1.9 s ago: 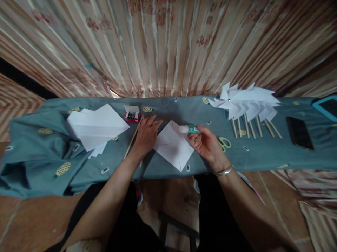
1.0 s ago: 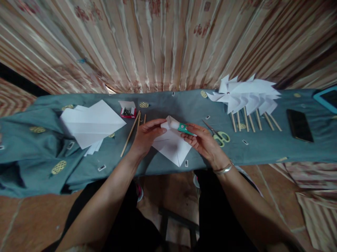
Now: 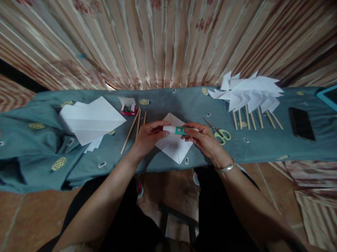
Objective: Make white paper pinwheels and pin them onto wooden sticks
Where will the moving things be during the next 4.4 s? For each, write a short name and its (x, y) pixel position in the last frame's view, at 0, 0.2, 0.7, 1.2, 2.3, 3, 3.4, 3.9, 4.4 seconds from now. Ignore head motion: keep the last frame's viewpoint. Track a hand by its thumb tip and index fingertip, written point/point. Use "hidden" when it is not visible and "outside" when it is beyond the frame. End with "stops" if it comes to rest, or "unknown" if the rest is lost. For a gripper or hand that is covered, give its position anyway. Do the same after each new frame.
green and white glue stick: (180, 131) (179, 131) (171, 135) (119, 129) stops
white glue stick cap: (167, 129) (167, 130) (160, 134) (109, 137) (111, 141) stops
left hand: (171, 134)/(170, 125) (171, 135)/(170, 126) (166, 138)/(166, 131) (114, 138)/(113, 130) (171, 156)/(173, 153) (169, 153)/(171, 152) stops
right hand: (184, 130)/(183, 128) (182, 129)/(182, 128) (177, 131)/(174, 129) (184, 132)/(181, 128) (189, 150)/(182, 144) (186, 149)/(176, 143) (185, 147)/(176, 141) stops

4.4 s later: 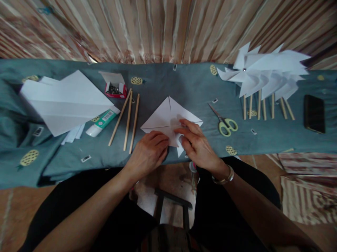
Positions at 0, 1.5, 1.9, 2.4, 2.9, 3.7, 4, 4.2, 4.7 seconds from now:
white paper square with diagonal cuts: (171, 127) (171, 124) (171, 123) (171, 123) (171, 123) (173, 125) (174, 127) (175, 128) (180, 131)
left hand: (168, 146)/(171, 145) (168, 138)/(170, 136) (167, 137)/(169, 139) (168, 137)/(170, 139) (167, 138)/(170, 139) (168, 140)/(168, 139) (164, 138)/(168, 135) (159, 134)/(167, 130) (178, 151)/(177, 149)
right hand: (184, 138)/(173, 132) (174, 132)/(174, 133) (173, 132)/(174, 133) (174, 132)/(173, 133) (176, 133)/(169, 129) (192, 123)/(183, 112) (192, 121)/(190, 111) (194, 128)/(194, 118) (202, 133)/(200, 126)

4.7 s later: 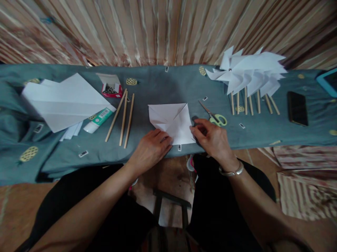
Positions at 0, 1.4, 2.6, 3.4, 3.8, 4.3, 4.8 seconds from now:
left hand: (171, 145)/(170, 144) (171, 147)/(171, 147) (172, 147)/(170, 148) (167, 141)/(168, 141) (165, 137)/(167, 136) stops
right hand: (193, 128)/(192, 122) (187, 137)/(181, 133) (180, 130)/(178, 131) (175, 131)/(174, 131) (176, 133)/(170, 132) (176, 139)/(165, 134) (176, 141)/(167, 131)

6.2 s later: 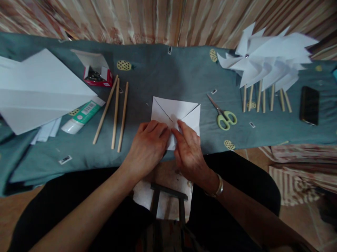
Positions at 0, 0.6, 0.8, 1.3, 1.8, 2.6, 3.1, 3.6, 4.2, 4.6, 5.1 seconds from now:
left hand: (169, 138)/(169, 134) (168, 138)/(169, 135) (168, 137)/(170, 134) (167, 138)/(170, 134) (166, 138)/(169, 135) (167, 137)/(169, 135) (173, 142)/(172, 141) (180, 152)/(177, 151) (176, 147)/(176, 149) (176, 150)/(179, 146) (176, 151)/(179, 148)
right hand: (180, 144)/(172, 129) (183, 139)/(174, 125) (182, 138)/(172, 126) (181, 137)/(171, 129) (188, 131)/(177, 129) (182, 138)/(175, 131) (198, 131)/(202, 134) (204, 141)/(196, 132) (192, 140)/(188, 139) (180, 132)/(181, 132) (179, 130)/(179, 129)

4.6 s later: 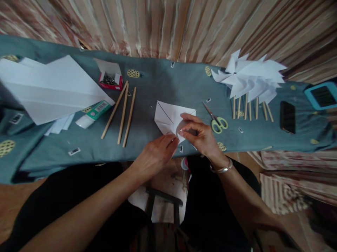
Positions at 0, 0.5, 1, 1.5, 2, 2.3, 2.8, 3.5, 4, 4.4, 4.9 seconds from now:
white paper square with diagonal cuts: (174, 125) (174, 124) (174, 124) (174, 124) (173, 124) (174, 124) (174, 124) (174, 125) (174, 126) (175, 127) (177, 134)
left hand: (175, 147)/(178, 144) (175, 148)/(178, 147) (174, 148)/(176, 148) (175, 148)/(176, 148) (175, 149)/(175, 149) (174, 148)/(175, 148) (174, 147)/(176, 144) (158, 136)/(167, 133) (174, 151)/(177, 147) (168, 147)/(171, 146) (164, 150)/(168, 150)
right hand: (179, 133)/(180, 132) (178, 130)/(178, 130) (178, 130)/(178, 131) (178, 130)/(178, 129) (179, 131)/(174, 129) (182, 136)/(170, 126) (182, 139)/(171, 129) (190, 118)/(188, 113) (196, 131)/(191, 127) (202, 135)/(192, 127) (190, 151)/(183, 149)

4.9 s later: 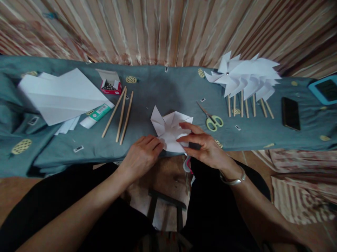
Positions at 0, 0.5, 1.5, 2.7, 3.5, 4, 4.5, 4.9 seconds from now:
left hand: (159, 148)/(163, 147) (165, 152)/(168, 149) (165, 151)/(169, 146) (166, 152)/(167, 149) (166, 151)/(168, 148) (166, 150)/(167, 148) stops
right hand: (183, 148)/(177, 145) (176, 138)/(175, 139) (173, 134)/(172, 135) (171, 134)/(170, 133) (173, 140)/(162, 131) (172, 137)/(162, 131) (176, 133)/(167, 130) (187, 123)/(183, 112)

